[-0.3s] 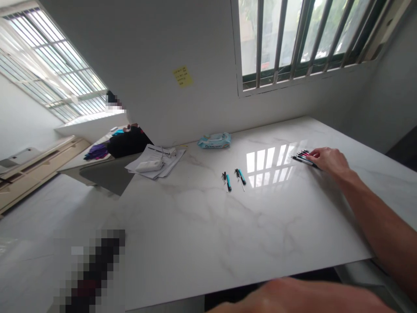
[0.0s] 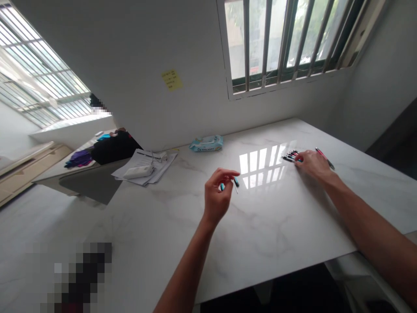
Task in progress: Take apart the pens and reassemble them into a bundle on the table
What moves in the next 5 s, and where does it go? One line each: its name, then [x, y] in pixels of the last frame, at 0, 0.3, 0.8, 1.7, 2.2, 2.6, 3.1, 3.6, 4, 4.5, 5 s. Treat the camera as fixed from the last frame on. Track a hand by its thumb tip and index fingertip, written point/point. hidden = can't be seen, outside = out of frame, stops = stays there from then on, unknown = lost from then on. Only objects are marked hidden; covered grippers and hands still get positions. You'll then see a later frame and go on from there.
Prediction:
teal pen: hidden hidden hidden [296, 155] [226, 200] [230, 183] [233, 185] [231, 186] [231, 189] [221, 192] [226, 184]
small pen tip: hidden hidden hidden hidden hidden hidden hidden hidden [238, 177] [238, 168] [241, 171]
gray and black pen: [290, 160] [293, 158] [291, 162] [297, 165] stops
left hand: [231, 182]/[241, 178] [225, 189]/[233, 188] [226, 189]/[235, 189] [229, 189]/[236, 187] [225, 177]/[236, 180] [234, 185]/[235, 180] [236, 184]/[238, 184] [239, 183]/[235, 183] [235, 181]/[236, 187] [226, 184]/[226, 180] [231, 182]/[229, 183]
right hand: [297, 163]/[296, 161] [296, 164]/[295, 161] [295, 163]/[296, 161] [293, 156]/[292, 154] [232, 188]/[227, 188] [237, 172]/[249, 183] [237, 175]/[251, 183] [238, 177]/[236, 179] [239, 176]/[238, 174] [240, 170]/[237, 169] [244, 174]/[242, 174]

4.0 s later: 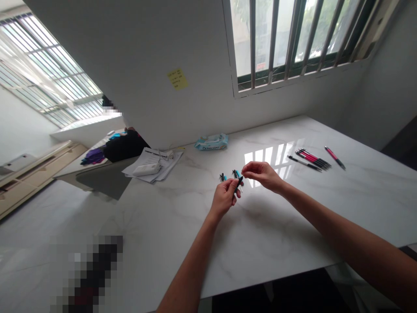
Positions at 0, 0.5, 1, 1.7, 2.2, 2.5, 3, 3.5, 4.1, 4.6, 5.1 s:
teal pen: [235, 188] [227, 190] [232, 182] [243, 190] [244, 187] [244, 187] [241, 186] [244, 188] [244, 189] [245, 188] [240, 187]
small pen tip: [243, 176] [243, 167] [246, 170] hidden hidden hidden hidden hidden hidden hidden [246, 170]
left hand: [239, 180]/[241, 186] [231, 183]/[231, 179] [235, 181]/[234, 181] [246, 188]/[245, 188] [247, 187]/[246, 185] [246, 187]/[245, 183] [245, 185]/[243, 183] [247, 187]/[246, 184] [247, 187]/[246, 186] [249, 187]/[246, 185] [243, 184]/[240, 182]
right hand: [244, 175]/[243, 174] [245, 169]/[242, 168] [249, 173]/[247, 173] [241, 181]/[248, 179] [242, 183]/[236, 169] [242, 180]/[238, 171] [243, 177]/[239, 166] [243, 180]/[236, 168] [243, 181]/[236, 168] [248, 166]/[245, 148] [251, 169]/[246, 164]

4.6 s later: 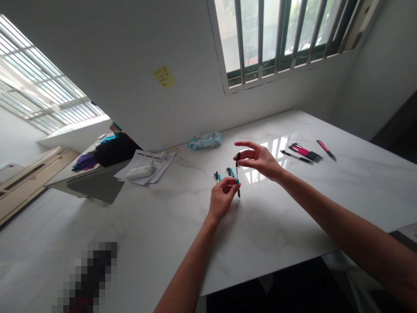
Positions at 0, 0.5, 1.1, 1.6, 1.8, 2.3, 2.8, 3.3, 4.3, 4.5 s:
teal pen: [238, 185] [233, 184] [232, 183] [230, 182] [230, 184] [216, 176] [234, 163] stops
black pen grip: [238, 157] [243, 164] [242, 169] [241, 169] [241, 169] [241, 169] [241, 169] [241, 169] [247, 165] [245, 166]
thin pen ink refill: [237, 172] [230, 169] [230, 168] [226, 167] [228, 167] [245, 162] [247, 172] hidden hidden hidden
left hand: [241, 184]/[239, 182] [236, 182]/[233, 180] [235, 182]/[233, 180] [232, 179]/[230, 178] [233, 180]/[231, 179] [221, 175]/[220, 176] [244, 161]/[240, 160] [236, 163]/[236, 162] [235, 168]/[236, 166] [234, 166]/[235, 163]
right hand: [238, 163]/[235, 145] [244, 166]/[239, 161] [245, 167]/[239, 163] [229, 174]/[228, 172] [227, 176]/[228, 174] [243, 159]/[241, 158] [244, 169]/[242, 169] [250, 167]/[248, 164] stops

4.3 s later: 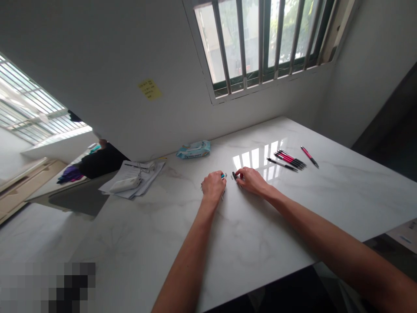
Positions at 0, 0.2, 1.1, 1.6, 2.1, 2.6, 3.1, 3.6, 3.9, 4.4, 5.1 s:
teal pen: [223, 176] [223, 174] [227, 172] [219, 177] [223, 181] [227, 175] [240, 169] [239, 177] [240, 180] [237, 184] [235, 185]
left hand: [222, 179]/[223, 177] [222, 177]/[223, 174] [228, 175]/[229, 169] [220, 178]/[222, 175] [220, 177]/[218, 177] [227, 181]/[226, 180] [224, 190]/[222, 178] [225, 191]/[223, 179] [225, 185]/[223, 177] [226, 183]/[226, 177] [224, 181]/[226, 180]
right hand: [239, 179]/[236, 176] [238, 178]/[234, 176] [238, 179]/[235, 178] [239, 179]/[234, 178] [226, 185]/[226, 182] [231, 173]/[229, 170] [244, 172]/[244, 172] [242, 179]/[242, 178] [242, 179]/[242, 179] [239, 181]/[238, 181] [238, 181]/[235, 181]

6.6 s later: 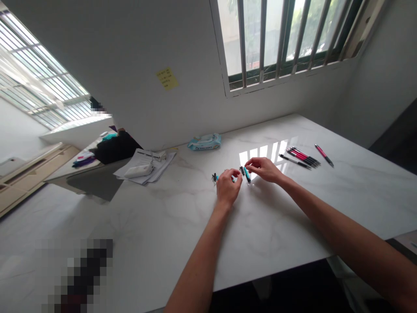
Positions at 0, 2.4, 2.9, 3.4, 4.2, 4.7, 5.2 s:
gray and black pen: [295, 162] [256, 149] [233, 176] [233, 175] [235, 178] stops
small pen tip: hidden hidden hidden hidden hidden [242, 166] [255, 167]
left hand: [241, 175]/[242, 176] [321, 243]/[298, 266] [234, 171]/[228, 169] [236, 176]/[239, 172] [242, 175]/[242, 176] [242, 174]/[240, 179] [237, 173]/[239, 178]
right hand: [246, 167]/[245, 168] [256, 157]/[256, 156] [237, 190]/[240, 187] [245, 162]/[256, 174] [244, 167]/[248, 172] [245, 169]/[243, 166] [253, 167]/[253, 163]

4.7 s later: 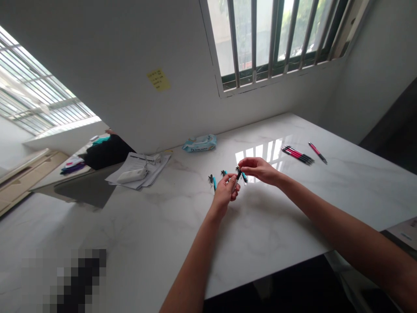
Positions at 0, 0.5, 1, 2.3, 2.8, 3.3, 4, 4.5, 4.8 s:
small pen tip: [238, 167] [251, 167] [252, 168] hidden hidden hidden hidden hidden hidden
left hand: [239, 175]/[237, 180] [233, 174]/[236, 179] [229, 173]/[234, 179] [240, 179]/[241, 186] [242, 176]/[244, 182] stops
right hand: [242, 170]/[240, 167] [250, 167]/[249, 164] [256, 167]/[254, 168] [236, 172]/[247, 178] [240, 173]/[237, 171] [240, 173]/[234, 164] stops

